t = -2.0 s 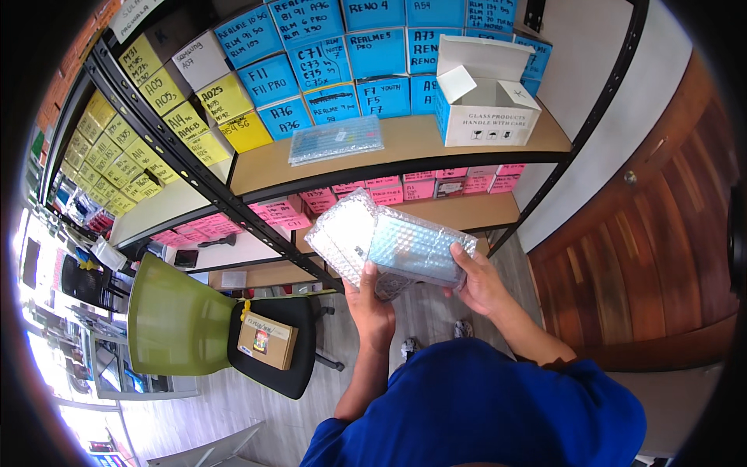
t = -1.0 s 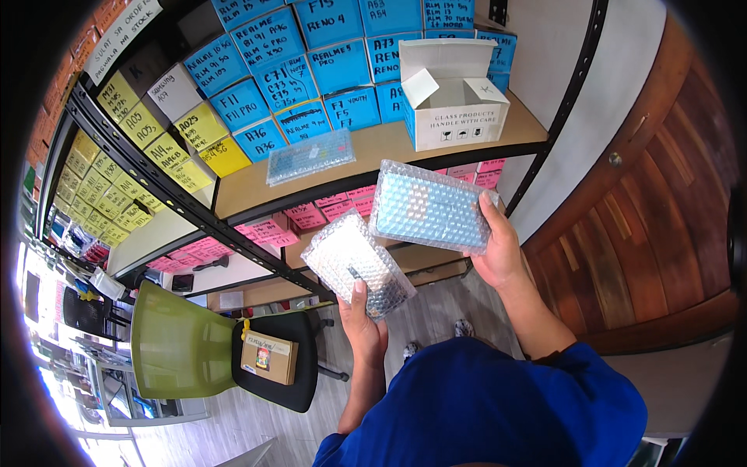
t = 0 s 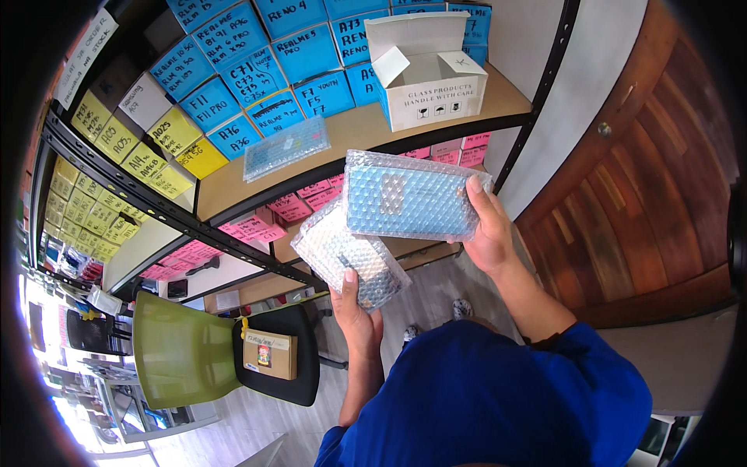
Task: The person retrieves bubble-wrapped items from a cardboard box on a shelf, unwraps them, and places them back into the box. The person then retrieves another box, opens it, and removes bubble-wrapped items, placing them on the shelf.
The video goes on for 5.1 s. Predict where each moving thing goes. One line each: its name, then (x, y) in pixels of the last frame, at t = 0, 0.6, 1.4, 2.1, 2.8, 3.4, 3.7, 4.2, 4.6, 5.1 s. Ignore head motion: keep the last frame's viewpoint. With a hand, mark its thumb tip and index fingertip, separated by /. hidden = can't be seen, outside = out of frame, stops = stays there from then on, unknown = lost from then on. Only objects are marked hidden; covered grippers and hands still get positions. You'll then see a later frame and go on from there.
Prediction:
blue bubble-wrapped phone screen: (411, 197) (411, 200) (412, 201) (407, 206) (408, 226) (386, 206) (412, 207) (473, 166) (497, 158) (482, 168)
bunch of silvery bubble-wrapped screens: (350, 256) (351, 258) (353, 257) (352, 250) (341, 243) (330, 251) (330, 247) (379, 208) (409, 193) (432, 177)
left hand: (350, 272)/(339, 251) (352, 271)/(341, 249) (352, 269)/(344, 248) (360, 268)/(351, 251) (354, 262)/(348, 248) (333, 268)/(328, 245) (360, 255)/(347, 235) (408, 219)/(390, 204) (443, 204)/(421, 192) (457, 192)/(442, 183)
right hand: (479, 177)/(445, 184) (480, 179)/(448, 193) (480, 176)/(446, 190) (452, 201)/(433, 196) (415, 243)/(410, 213) (427, 235)/(390, 193) (454, 223)/(408, 182) (508, 179)/(462, 148) (526, 171)/(490, 143) (501, 179)/(480, 156)

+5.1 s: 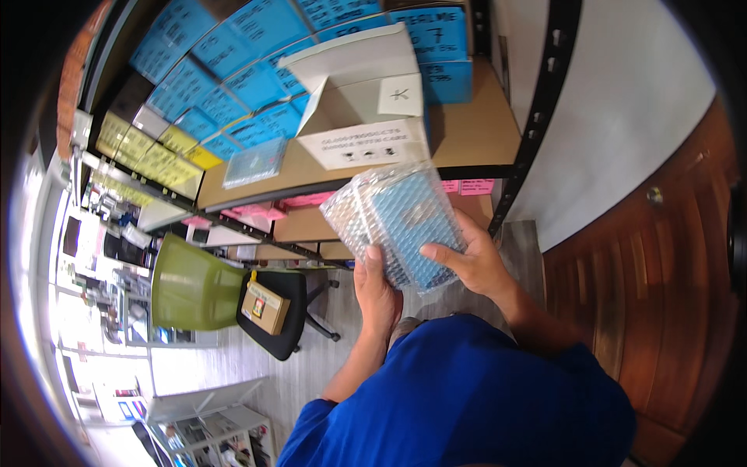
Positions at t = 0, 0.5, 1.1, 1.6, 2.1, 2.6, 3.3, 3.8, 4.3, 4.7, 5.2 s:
blue bubble-wrapped phone screen: (414, 226) (399, 224) (414, 44) (354, 51) (378, 62) (369, 107) hidden hidden hidden hidden hidden
bunch of silvery bubble-wrapped screens: (360, 222) (343, 214) (402, 4) (329, 17) (336, 61) (357, 101) hidden hidden hidden hidden hidden
white cardboard box with blue Reno 2 label: (364, 121) (364, 121) (364, 121) (364, 121) (364, 121) (364, 121) (359, 129) (364, 126) (345, 132) (391, 80) outside
left hand: (375, 247)/(379, 226) (339, 237)/(354, 211) (349, 133)/(353, 91) (313, 115)/(304, 94) (311, 111)/(309, 94) (308, 113)/(302, 73) (330, 122)/(326, 90) (326, 146)/(324, 114) (305, 153)/(277, 112) (395, 213)/(292, 94) (450, 29)/outside
right hand: (428, 247)/(425, 208) (404, 234)/(402, 209) (403, 65)/(394, 28) (335, 77)/(340, 40) (395, 87)/(394, 58) (376, 122)/(400, 98) (385, 142)/(400, 115) (393, 128)/(399, 112) (387, 150)/(424, 93) (499, 65)/(457, 46) (484, 112)/(451, 103)

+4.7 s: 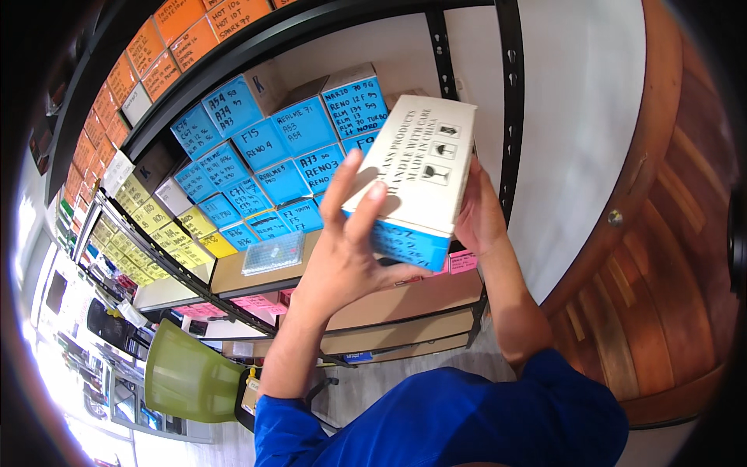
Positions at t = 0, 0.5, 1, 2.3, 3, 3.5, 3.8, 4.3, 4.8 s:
white cardboard box with blue Reno 2 label: (414, 177) (439, 89) (413, 94) stops
white cardboard box with blue Narzo label: (355, 105) (355, 105) (355, 105) (397, 282) (399, 339) (412, 350) (453, 351) (454, 354) (408, 336)
bundle of clear bubble-wrapped screens: hidden hidden hidden hidden hidden (415, 350) (454, 359) (394, 369) (329, 373)
left hand: (425, 270)/(389, 181) (441, 136)/(443, 70) (440, 152)/(440, 99) (389, 352)/(380, 315) (378, 360)/(371, 310) (364, 357)/(384, 332) (423, 383)/(419, 375) (452, 371)/(451, 350) (332, 378)/(327, 361)
right hand: (478, 158)/(447, 148) (470, 194)/(445, 192) (456, 233)/(438, 236) (448, 268)/(396, 258) (426, 332)/(413, 323) (458, 325)/(422, 321) (496, 327)/(459, 325) (467, 372)/(471, 319) (435, 326)/(434, 290)

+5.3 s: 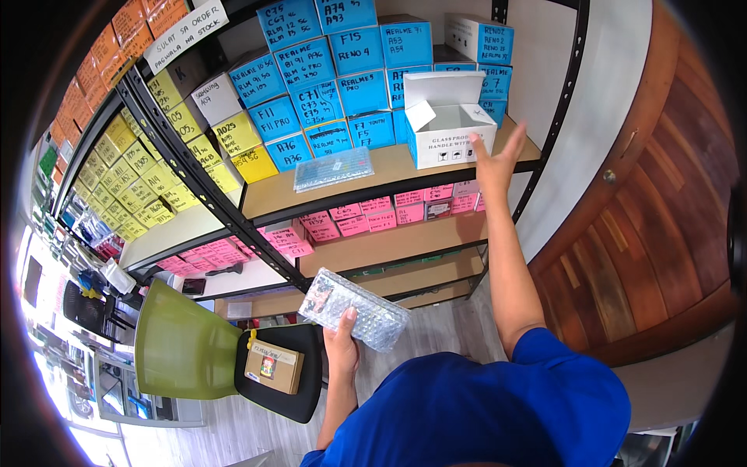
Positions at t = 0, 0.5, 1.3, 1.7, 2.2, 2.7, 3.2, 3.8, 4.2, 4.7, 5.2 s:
bundle of clear bubble-wrapped screens: (354, 309) (408, 248) (476, 244) (462, 239) (455, 280) (463, 275) (459, 271) (454, 260) (465, 266) (465, 283) (461, 242)
thin yellow rubber band: (360, 306) (410, 246) (446, 236) (464, 231) (479, 266) (512, 224) (510, 233) (508, 242) hidden hidden hidden
left hand: (350, 307)/(342, 291) (417, 248)/(417, 243) (485, 263)/(490, 255) (479, 264)/(477, 258) (450, 307)/(455, 285) (451, 302)/(455, 281) (460, 293)/(465, 272) (441, 281)/(446, 263) (454, 288)/(453, 270) (452, 305)/(453, 286) (457, 255)/(460, 252)
right hand: (475, 131)/(504, 116) (426, 273)/(423, 244) (484, 200)/(475, 164) (480, 239)/(483, 230) (496, 273)/(499, 269) (525, 209)/(522, 219) (506, 256)/(508, 255) (518, 242)/(523, 239) (517, 232)/(507, 237) (545, 202)/(535, 196) (491, 256)/(480, 252)

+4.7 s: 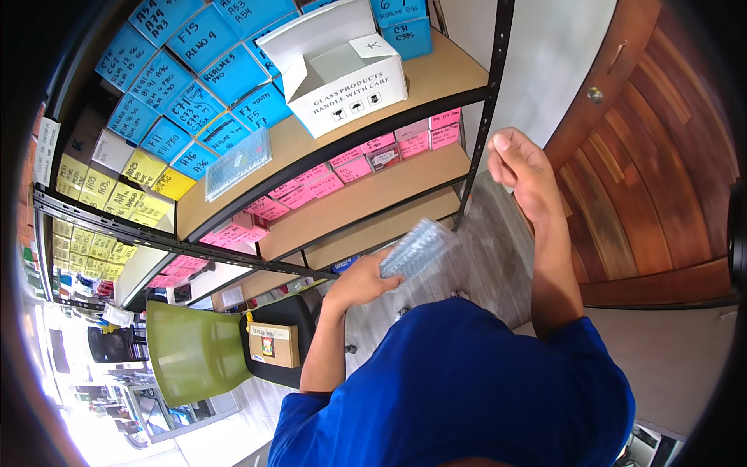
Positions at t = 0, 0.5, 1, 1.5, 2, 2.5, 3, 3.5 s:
bundle of clear bubble-wrapped screens: (416, 251) (394, 212) (387, 183) (440, 165) (454, 172) (468, 177) (450, 208) (417, 213)
left hand: (402, 280)/(403, 256) (386, 233)/(398, 222) (396, 222)/(391, 197) (446, 210)/(435, 186) (439, 191)/(453, 192) (451, 201)/(458, 186) (412, 192)/(373, 159) (384, 207)/(360, 192)
right hand: (494, 153)/(483, 142) (433, 225)/(424, 217) (501, 197)/(487, 182) (516, 189)/(501, 162) (537, 184)/(515, 169) (510, 200)/(488, 181) (475, 218)/(450, 208) (441, 220)/(425, 205)

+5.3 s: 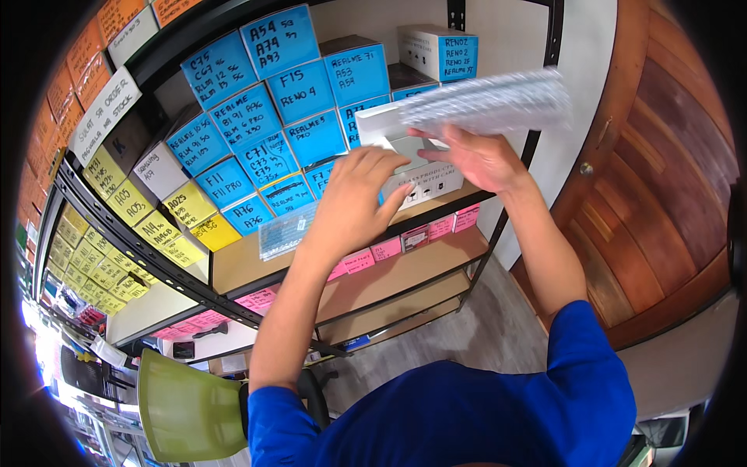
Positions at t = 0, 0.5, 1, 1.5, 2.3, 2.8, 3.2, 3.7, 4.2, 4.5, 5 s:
bundle of clear bubble-wrapped screens: (484, 105) (447, 97) (401, 141) (407, 162) hidden hidden hidden hidden hidden hidden hidden
left hand: (411, 189)/(406, 162) (391, 183)/(375, 173) (384, 188)/(371, 176) (379, 158)/(365, 136) (399, 177)/(375, 156) (381, 174)/(358, 176) (388, 170)/(381, 186) (387, 179)/(376, 189) (383, 180)/(372, 192) (381, 180)/(368, 182) (391, 191)/(346, 168)
right hand: (450, 125)/(425, 109) (436, 130)/(420, 115) (451, 133)/(442, 126) (415, 153)/(421, 144) (442, 156)/(443, 145) (455, 142)/(452, 133) (452, 143)/(447, 135) (444, 157)/(443, 147) (446, 155)/(443, 149) (446, 159)/(445, 154) (449, 166)/(448, 145)

